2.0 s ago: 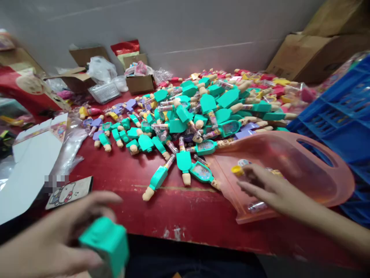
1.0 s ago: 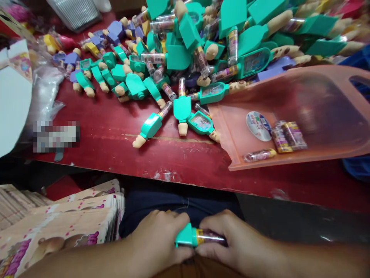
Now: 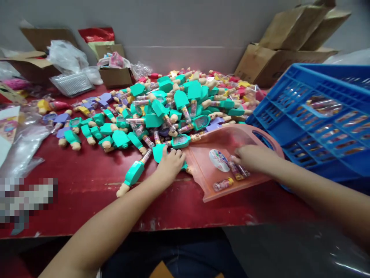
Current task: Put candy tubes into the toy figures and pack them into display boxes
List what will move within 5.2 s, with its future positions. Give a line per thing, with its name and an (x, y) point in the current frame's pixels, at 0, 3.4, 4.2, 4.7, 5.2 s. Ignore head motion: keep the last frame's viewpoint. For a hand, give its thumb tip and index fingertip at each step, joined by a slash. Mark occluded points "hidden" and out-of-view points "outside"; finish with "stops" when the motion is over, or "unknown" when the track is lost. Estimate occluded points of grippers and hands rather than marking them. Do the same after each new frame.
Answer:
green bear toy figure: hidden (55, 145) outside (166, 261) (187, 147)
candy tube with yellow cap: hidden (173, 172) (191, 277) (188, 253) (192, 162)
left hand: (177, 162)/(184, 158) (61, 141)/(58, 145) outside (162, 265)/(163, 255) (143, 175)/(129, 158)
right hand: (230, 156)/(236, 162) (175, 171)/(167, 165) outside/(193, 274) (177, 262)/(185, 256) unknown

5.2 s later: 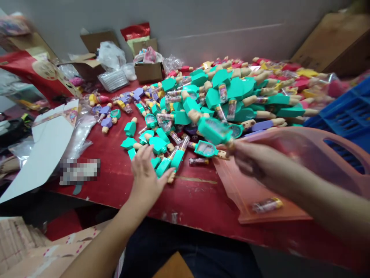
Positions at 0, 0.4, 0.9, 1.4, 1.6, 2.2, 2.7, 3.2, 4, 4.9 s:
green bear toy figure: (218, 147) (235, 89) (235, 89) (235, 89) (235, 89) (235, 89) (235, 89) (235, 89) hidden hidden
candy tube with yellow cap: (224, 164) (233, 111) (233, 111) (233, 111) (233, 111) (233, 111) (233, 111) (233, 111) (233, 111) hidden
green bear toy figure: (154, 164) (154, 164) (149, 161) (189, 218) (183, 212) (186, 241) (195, 260) outside outside (235, 86)
candy tube with yellow cap: (199, 162) (195, 162) (220, 173) (206, 172) (202, 175) (226, 238) (219, 259) outside outside (228, 109)
left hand: (170, 168)/(159, 150) (138, 175)/(136, 172) (148, 166)/(145, 157) (194, 230)/(190, 215) (192, 224)/(185, 208) (198, 267)/(190, 240) outside/(197, 269) outside outside (129, 162)/(126, 159)

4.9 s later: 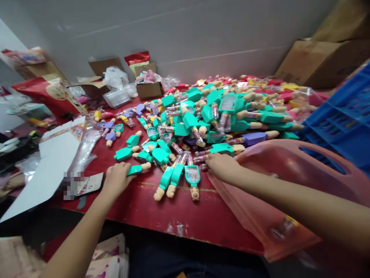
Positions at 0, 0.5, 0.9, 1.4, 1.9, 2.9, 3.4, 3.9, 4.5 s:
green bear toy figure: (228, 103) (231, 149) (231, 149) (231, 149) (231, 149) (231, 149) (231, 149) hidden hidden
candy tube with yellow cap: (223, 122) (222, 167) (222, 167) (222, 167) (222, 167) (222, 167) (222, 167) hidden hidden
green bear toy figure: (135, 170) (141, 196) outside outside outside outside (234, 93) (231, 124) (231, 124)
candy tube with yellow cap: (205, 167) (222, 182) (219, 220) outside outside outside (233, 114) (234, 142) (234, 142)
green bear toy figure: (145, 156) (145, 156) (145, 156) (145, 156) (145, 156) (145, 156) (148, 159) (176, 223) outside
candy tube with yellow cap: hidden hidden hidden (291, 200) (291, 200) (291, 200) (291, 200) (257, 193) outside
left hand: (134, 174)/(132, 171) (147, 203)/(135, 189) outside/(204, 262) outside outside outside (146, 160)/(149, 154) (188, 233)/(178, 214) outside
right hand: (208, 167)/(209, 169) (221, 177)/(224, 176) (218, 230)/(211, 215) outside outside outside (256, 154)/(251, 154) (252, 196)/(254, 198) outside

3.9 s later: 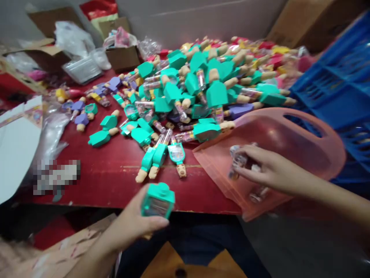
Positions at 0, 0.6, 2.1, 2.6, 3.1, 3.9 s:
green bear toy figure: (158, 202) (194, 259) (194, 266) (185, 198) hidden hidden
candy tube with yellow cap: (237, 163) (214, 256) (215, 264) (206, 198) hidden hidden
green bear toy figure: (99, 138) (99, 138) (99, 138) (99, 138) (113, 163) (163, 252)
candy tube with yellow cap: (261, 153) (261, 153) (261, 153) (261, 153) (259, 149) (240, 204)
left hand: (166, 212)/(160, 193) outside/(190, 266) outside/(185, 262) (176, 212)/(169, 187) unknown
right hand: (232, 167)/(234, 168) (213, 259)/(210, 246) (203, 276)/(210, 271) (199, 203)/(205, 203) (256, 139)/(259, 141) (226, 183)/(211, 195)

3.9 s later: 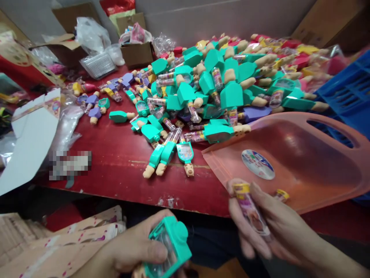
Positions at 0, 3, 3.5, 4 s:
green bear toy figure: (119, 117) (125, 140) (171, 242) (183, 256)
candy tube with yellow cap: (280, 196) hidden (216, 198) (202, 255)
left hand: (168, 253)/(174, 233) (117, 141)/(117, 137) outside/(175, 241) outside/(182, 261)

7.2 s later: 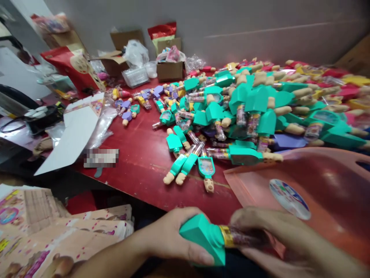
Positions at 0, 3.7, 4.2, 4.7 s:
green bear toy figure: hidden (175, 188) (184, 225) (195, 273)
candy tube with yellow cap: hidden (208, 175) (215, 221) outside
left hand: (214, 274)/(205, 234) (180, 204)/(180, 182) unknown
right hand: (241, 242)/(234, 234) (208, 183)/(202, 182) unknown

